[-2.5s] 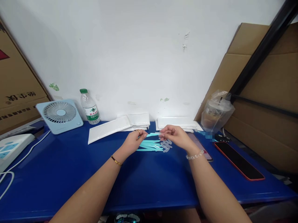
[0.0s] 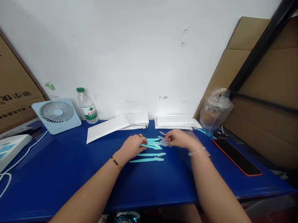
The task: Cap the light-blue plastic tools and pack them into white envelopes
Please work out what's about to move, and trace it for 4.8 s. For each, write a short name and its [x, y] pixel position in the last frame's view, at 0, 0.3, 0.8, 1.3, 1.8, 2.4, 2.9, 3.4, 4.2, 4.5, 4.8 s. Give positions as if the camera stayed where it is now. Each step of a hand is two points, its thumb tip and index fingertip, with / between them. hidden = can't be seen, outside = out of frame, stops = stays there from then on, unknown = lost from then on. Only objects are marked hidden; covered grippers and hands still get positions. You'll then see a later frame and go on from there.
light-blue plastic tool: hidden [151, 141] [149, 140] [149, 140] [148, 140] [151, 142] [155, 158] stops
light-blue plastic tool: hidden hidden hidden hidden hidden hidden hidden [149, 139] [151, 140] [150, 149] [150, 149]
clear plastic cap: hidden hidden [167, 161] [169, 162] [162, 139] [159, 141] [168, 162] stops
clear plastic cap: hidden hidden hidden hidden hidden hidden [162, 139] [162, 138] [158, 140] [160, 150] [160, 150]
left hand: [146, 148]/[147, 146] [146, 146]/[145, 147] [142, 142]/[142, 143] [142, 141]/[142, 143] [141, 140]/[141, 141] [146, 146]/[145, 147] [144, 145]/[144, 144] [143, 145]/[143, 146] [145, 143]/[143, 144] stops
right hand: [168, 144]/[166, 144] [168, 146]/[166, 146] [169, 143]/[168, 144] [173, 162]/[169, 160] [166, 140]/[163, 140] [161, 145]/[160, 145] [166, 140]/[164, 140] [164, 138]/[164, 139] [158, 142]/[158, 141] [171, 135]/[170, 135] [176, 143]/[175, 140]

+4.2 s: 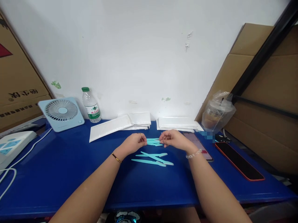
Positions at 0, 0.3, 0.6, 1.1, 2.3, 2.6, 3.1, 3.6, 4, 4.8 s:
light-blue plastic tool: [153, 141] [151, 150] stops
clear plastic cap: [161, 141] [162, 150] stops
clear plastic cap: hidden [179, 142] [177, 141] [166, 135] [164, 131] [163, 130] [166, 128] [166, 128] [163, 130] [163, 129]
left hand: [147, 143]/[145, 144] [147, 146]/[147, 144] [147, 144]/[146, 144] [146, 139]/[145, 143] stops
right hand: [161, 143]/[160, 143] [173, 137]/[172, 137] [178, 144]/[176, 141] [167, 133]/[167, 133] [164, 130]/[167, 133] [165, 127]/[168, 131] [168, 125]/[170, 130] [169, 124]/[171, 129] [166, 126]/[169, 131] [166, 125]/[169, 130]

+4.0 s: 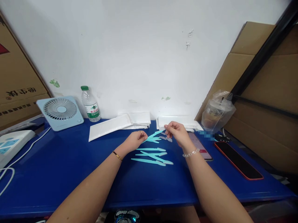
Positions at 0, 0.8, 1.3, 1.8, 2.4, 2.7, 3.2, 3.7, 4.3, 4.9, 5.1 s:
light-blue plastic tool: [153, 134] [153, 134] [153, 138] [150, 147] stops
light-blue plastic tool: hidden hidden hidden hidden [150, 140] [148, 136] [147, 133] [149, 134] [150, 144] stops
light-blue plastic tool: hidden hidden hidden hidden hidden hidden hidden hidden [151, 140] [150, 133] [151, 133]
clear plastic cap: hidden hidden hidden [164, 139] [164, 135] [159, 133] [160, 131] [157, 134] hidden hidden hidden
clear plastic cap: hidden hidden hidden hidden hidden hidden hidden hidden [162, 137] [162, 132] [160, 131]
left hand: [148, 137]/[146, 140] [147, 137]/[146, 140] [148, 141]/[146, 144] [146, 139]/[146, 139] [145, 140]/[144, 142] [144, 136]/[145, 138] [145, 134]/[145, 133] [146, 136]/[147, 135] [146, 140]/[148, 140] [145, 135]/[144, 136] [145, 135]/[145, 136]
right hand: [166, 125]/[168, 130] [166, 125]/[169, 130] [164, 129]/[167, 133] [168, 141]/[168, 141] [166, 135]/[167, 133] [162, 132]/[163, 132] [163, 130]/[162, 129] [158, 133]/[157, 133] [162, 137]/[162, 136] [164, 129]/[165, 129] [162, 130]/[163, 130]

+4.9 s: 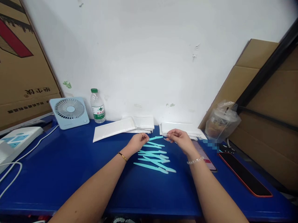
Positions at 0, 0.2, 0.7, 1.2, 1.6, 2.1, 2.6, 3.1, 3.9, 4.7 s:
light-blue plastic tool: [153, 138] [154, 138] [156, 151] [153, 152] [153, 152] [153, 152] [153, 152] hidden hidden hidden
light-blue plastic tool: hidden hidden hidden [152, 147] [153, 138] [153, 137] [153, 138] [154, 149] [152, 149] hidden
clear plastic cap: [166, 138] [164, 137] [164, 153] hidden hidden hidden hidden hidden hidden hidden
clear plastic cap: hidden hidden [166, 139] [166, 137] [164, 134] [163, 134] [162, 135] hidden hidden hidden
clear plastic cap: hidden hidden hidden hidden hidden hidden hidden [175, 141] [165, 144] hidden
left hand: [148, 139]/[148, 141] [149, 139]/[148, 141] [153, 148]/[152, 149] [147, 146]/[146, 147] [149, 141]/[147, 141] [149, 140]/[147, 141] [150, 140]/[147, 141] [150, 148]/[149, 147] [146, 141]/[146, 144] [148, 158]/[149, 155]
right hand: [168, 135]/[169, 135] [167, 136]/[167, 136] [168, 138]/[167, 137] [167, 140]/[165, 138] [168, 131]/[167, 132] [167, 132]/[166, 132] [167, 133]/[166, 133] [175, 134]/[174, 135] [166, 145]/[165, 145] [162, 161]/[157, 155]

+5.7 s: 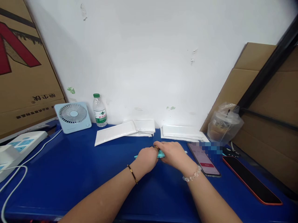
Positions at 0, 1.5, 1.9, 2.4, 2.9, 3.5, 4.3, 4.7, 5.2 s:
bundle of light-blue plastic tools: [156, 155] [155, 150] [155, 148] [163, 147] [171, 145] [177, 138] [189, 141] [169, 122] hidden
white padded envelope: [115, 132] [115, 132] [115, 132] [117, 131] [127, 139] [145, 142] [148, 145] [149, 143] [146, 142]
left hand: [157, 157]/[157, 154] [164, 149]/[161, 140] [164, 147]/[164, 147] [129, 140]/[120, 120] [132, 147]/[131, 132] [146, 152]/[149, 139] [149, 154]/[153, 140] [153, 150]/[155, 136] [145, 146]/[154, 133]
right hand: [163, 156]/[155, 147] [150, 158]/[149, 159] [148, 154]/[147, 152] [155, 142]/[151, 144] [171, 132]/[169, 139] [179, 130]/[178, 135] [187, 133]/[182, 140] [159, 128]/[157, 125] [175, 149]/[170, 137]

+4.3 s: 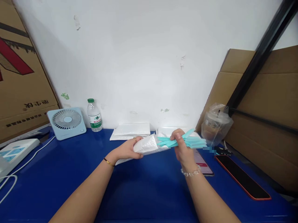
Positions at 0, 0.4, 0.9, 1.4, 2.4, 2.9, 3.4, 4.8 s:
bundle of light-blue plastic tools: [179, 142] [159, 124] hidden hidden hidden hidden hidden hidden
white padded envelope: [141, 148] [142, 146] [134, 145] [137, 200] [114, 129] [123, 129] stops
white padded envelope: [176, 131] [176, 131] [176, 131] [176, 131] [176, 131] [176, 131] [174, 129] [142, 185]
left hand: [142, 157]/[147, 142] [146, 153]/[149, 139] [137, 150]/[147, 136] outside [105, 195]/[105, 185] unknown
right hand: [177, 134]/[173, 142] [150, 131]/[148, 128] [161, 151]/[157, 140] outside [144, 111]/[145, 113] [164, 131]/[161, 123] [179, 128]/[177, 127] [194, 138]/[189, 136]

